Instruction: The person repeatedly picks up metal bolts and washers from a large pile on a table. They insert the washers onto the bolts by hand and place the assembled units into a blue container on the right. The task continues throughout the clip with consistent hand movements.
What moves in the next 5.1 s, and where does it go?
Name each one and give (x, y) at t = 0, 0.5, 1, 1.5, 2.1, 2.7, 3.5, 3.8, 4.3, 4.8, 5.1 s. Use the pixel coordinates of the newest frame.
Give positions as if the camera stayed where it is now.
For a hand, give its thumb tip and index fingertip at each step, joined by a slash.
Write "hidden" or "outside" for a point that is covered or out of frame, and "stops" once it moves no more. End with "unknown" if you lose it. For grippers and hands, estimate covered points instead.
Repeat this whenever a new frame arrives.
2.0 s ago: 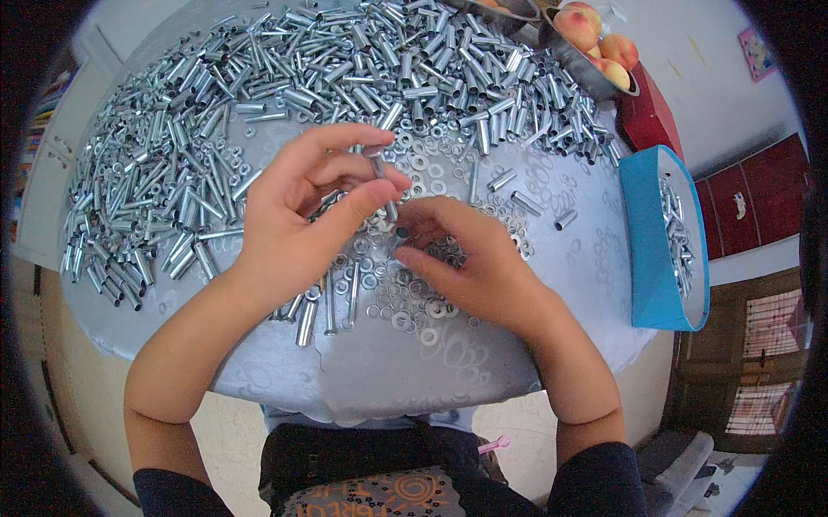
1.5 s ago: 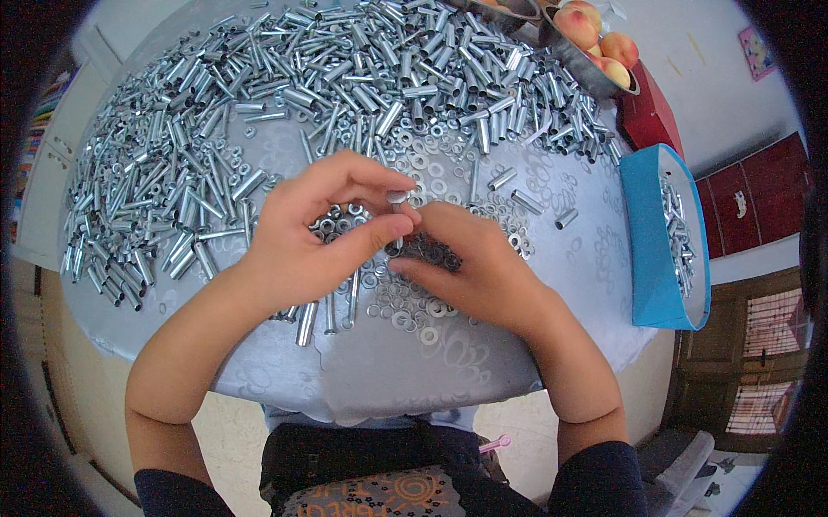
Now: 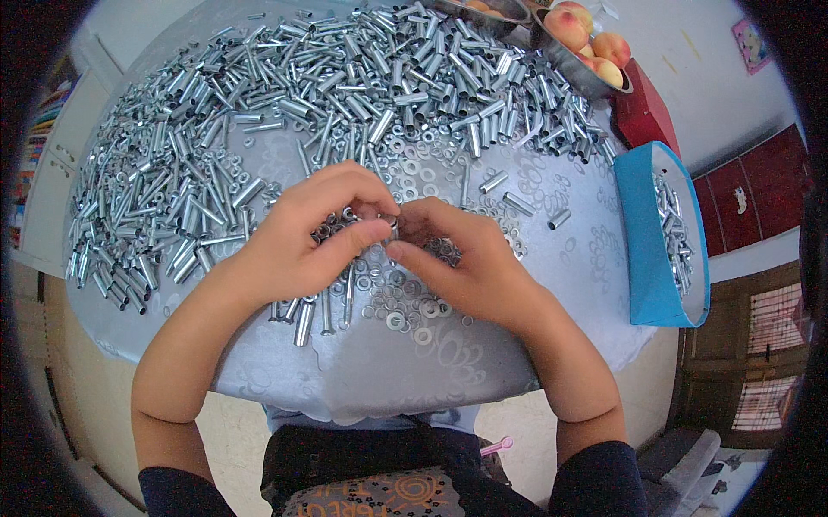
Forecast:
long steel bolt: (389, 224) (322, 176) (367, 221) (368, 237) (382, 239) (384, 250) hidden hidden hidden (391, 253) (395, 260)
steel sleeve tube: (396, 227) (402, 212) (422, 200) (412, 212) (405, 224) (398, 236) (398, 250) (394, 250) (388, 251) (382, 252) (389, 260)
left hand: (381, 231)/(383, 211) (315, 128)/(336, 135) (373, 231)/(392, 199) (375, 258)/(392, 207) (389, 254)/(390, 212) (389, 268)/(393, 214) (384, 276)/(399, 240) (383, 264)/(393, 233) (381, 271)/(388, 253) (391, 271)/(391, 251) (396, 282)/(395, 258)
right hand: (393, 257)/(392, 226) (405, 238)/(407, 211) (416, 220)/(422, 184) (410, 233)/(413, 197) (401, 247)/(405, 203) (402, 262)/(396, 220) (407, 268)/(401, 245) (409, 268)/(403, 241) (427, 238)/(425, 218) (435, 241)/(424, 225) (449, 240)/(435, 219)

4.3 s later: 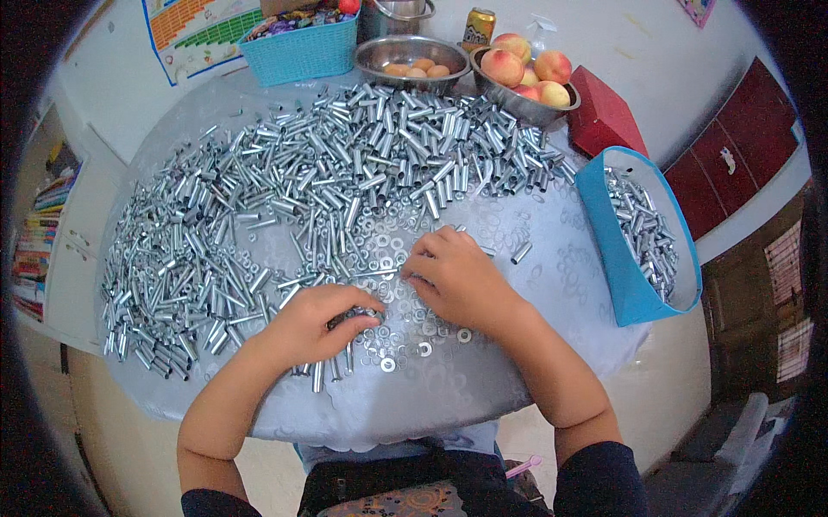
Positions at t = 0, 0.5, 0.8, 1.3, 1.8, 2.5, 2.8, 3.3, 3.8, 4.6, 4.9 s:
long steel bolt: hidden (378, 311) (384, 316) (389, 331) stops
steel sleeve tube: (375, 310) (371, 312) (379, 317) (383, 330) stops
flat steel washer: hidden hidden hidden hidden (403, 295) (389, 314) (397, 308) (418, 291) (386, 318) stops
left hand: (373, 326)/(376, 312) (380, 325)/(378, 310) (387, 334)/(383, 315) (386, 345)/(384, 324) (384, 342)/(382, 322) (385, 340)/(379, 320) (385, 342)/(381, 319) (388, 346)/(385, 320) (384, 339)/(380, 318) (375, 342)/(380, 315) (377, 341)/(380, 315)
right hand: (408, 294)/(404, 278) (415, 295)/(404, 284) (426, 292)/(412, 277) (424, 291)/(417, 274) (412, 302)/(404, 288) (401, 325)/(388, 303) (408, 316)/(395, 296) (417, 299)/(417, 286) (415, 333)/(388, 311) (414, 342)/(386, 327) (420, 329)/(390, 307)

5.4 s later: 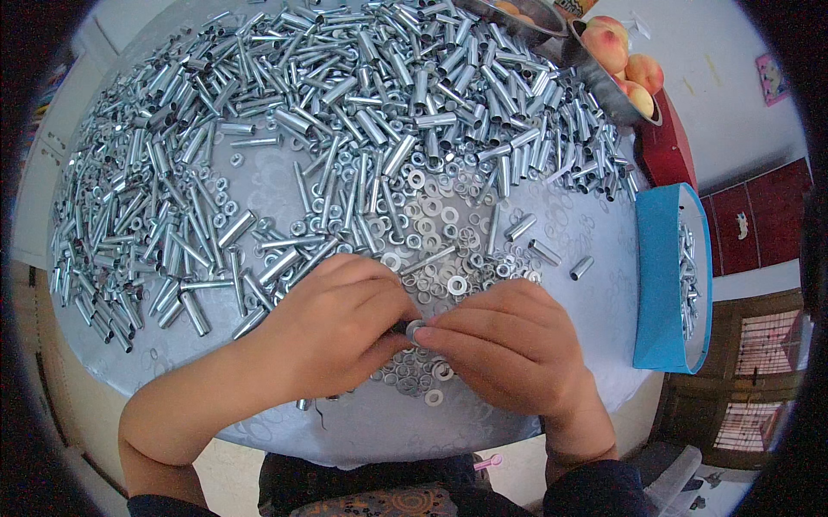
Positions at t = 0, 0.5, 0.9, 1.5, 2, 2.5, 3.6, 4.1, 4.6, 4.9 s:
steel hex nut: hidden hidden hidden (464, 248) (424, 330) (424, 327) (428, 326) (424, 330) (425, 321) (424, 321)
left hand: (391, 342)/(404, 315) (389, 343)/(405, 315) (398, 347)/(407, 319) stops
right hand: (460, 368)/(430, 331) (441, 353)/(436, 323) (474, 269)/(467, 235) (470, 263)/(480, 238) (437, 346)/(432, 320) (427, 328)/(424, 313) (486, 353)/(451, 312) (472, 360)/(435, 314) (484, 346)/(453, 298) (477, 342)/(445, 305)

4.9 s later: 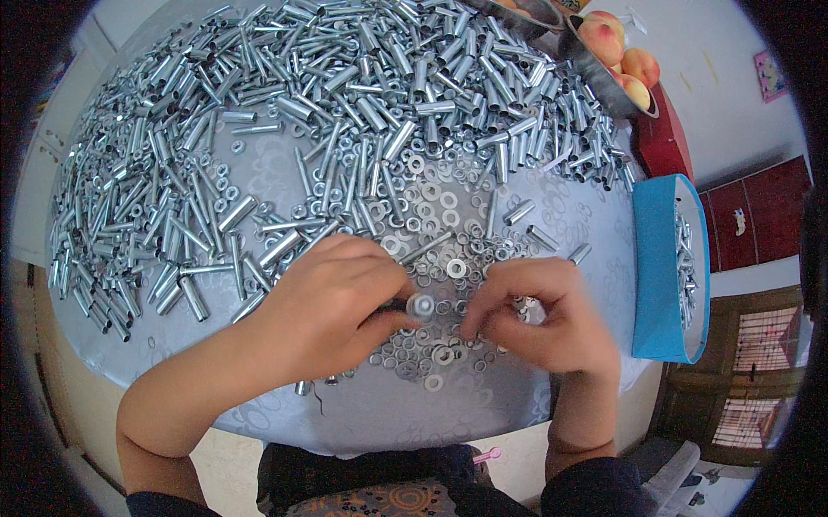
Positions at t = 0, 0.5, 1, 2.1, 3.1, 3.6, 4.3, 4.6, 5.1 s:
flat steel washer: (420, 305) (418, 304) (417, 305) (451, 301) hidden hidden hidden hidden hidden
steel hex nut: (423, 305) (422, 304) (419, 305) (459, 301) hidden hidden hidden hidden hidden
left hand: (400, 330)/(401, 300) (397, 327)/(401, 297) (397, 327)/(399, 295) (410, 325)/(414, 292) (374, 263)/(383, 192) (335, 213)/(338, 179) (336, 214)/(343, 185) (331, 208)/(343, 179) (322, 177)/(324, 146)
right hand: (477, 325)/(445, 287) (482, 320)/(456, 289) (473, 327)/(441, 295) (450, 312)/(458, 298) (642, 177)/(614, 174) (441, 254)/(440, 222) (454, 256)/(443, 229) (453, 259)/(437, 230) (449, 273)/(433, 246)

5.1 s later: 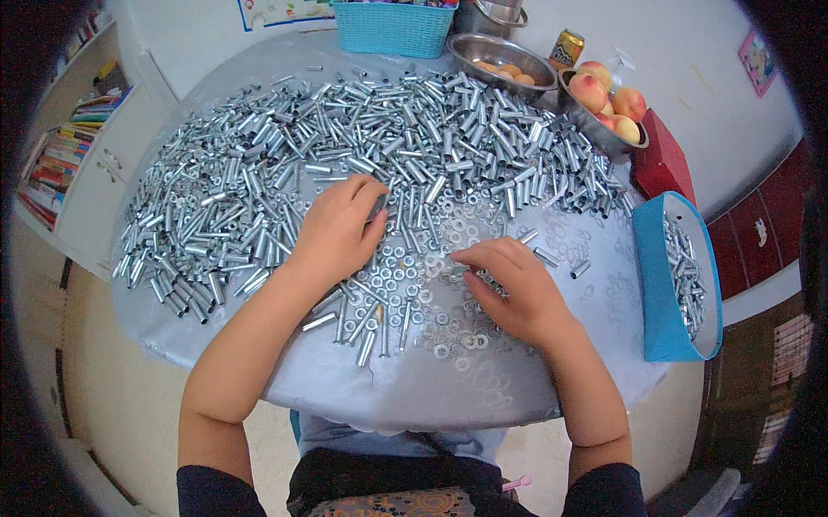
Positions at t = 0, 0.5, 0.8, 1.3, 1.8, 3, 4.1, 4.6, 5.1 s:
long steel bolt: hidden hidden hidden hidden hidden hidden hidden (490, 234) (470, 253)
handful of bolts and sleeves: hidden hidden (283, 219) (326, 200) (367, 251) (425, 284) (435, 281) stops
left hand: (381, 216)/(382, 194) (380, 205)/(355, 183) (335, 200)/(318, 186) (365, 192)/(336, 170) (379, 241)/(363, 225) (449, 301)/(432, 212) (386, 249)/(382, 221) (422, 242)/(438, 229) (415, 285)/(419, 266)
right hand: (473, 279)/(459, 257) (473, 271)/(462, 251) (478, 269)/(468, 251) (472, 275)/(462, 262) (471, 275)/(462, 265) (475, 273)/(467, 258) (490, 260)/(484, 241) (503, 244)/(507, 220) (485, 257)/(489, 241)

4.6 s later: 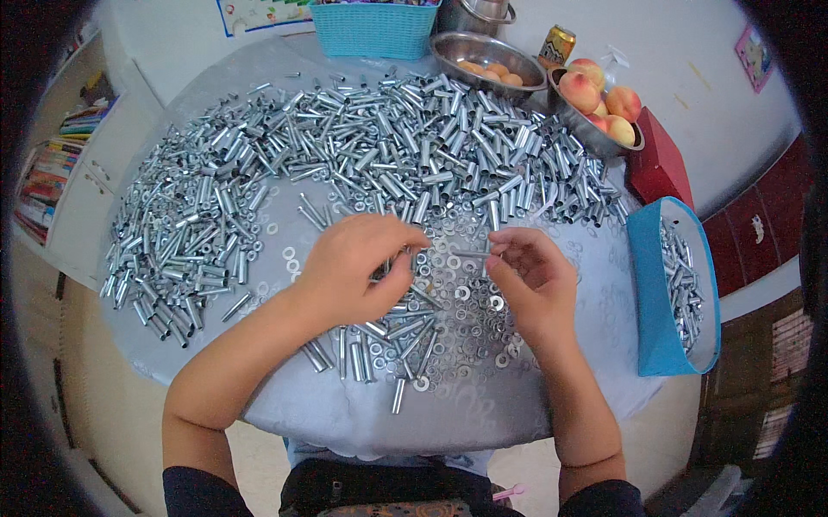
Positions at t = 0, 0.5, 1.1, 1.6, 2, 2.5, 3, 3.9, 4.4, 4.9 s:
long steel bolt: (468, 255) (447, 277) (468, 267) (461, 268) (462, 277) (450, 292) (435, 296) (435, 283) stops
steel sleeve tube: hidden (403, 300) (419, 264) (426, 274) (465, 277) (453, 291) (437, 296) (429, 280) stops
left hand: (396, 264)/(413, 249) (391, 307)/(394, 287) (407, 280)/(404, 259) (414, 290)/(413, 268) (415, 293)/(419, 268) (426, 312)/(427, 289) (427, 313)/(430, 288) (407, 267)/(411, 266) stops
right hand: (484, 263)/(489, 237) (464, 277)/(469, 260) (494, 261)/(498, 246) (489, 266)/(492, 249) (487, 288)/(496, 267) (474, 293)/(482, 275) (446, 313)/(436, 273) (470, 297)/(465, 281) (465, 287)/(462, 271) (463, 292)/(461, 270)

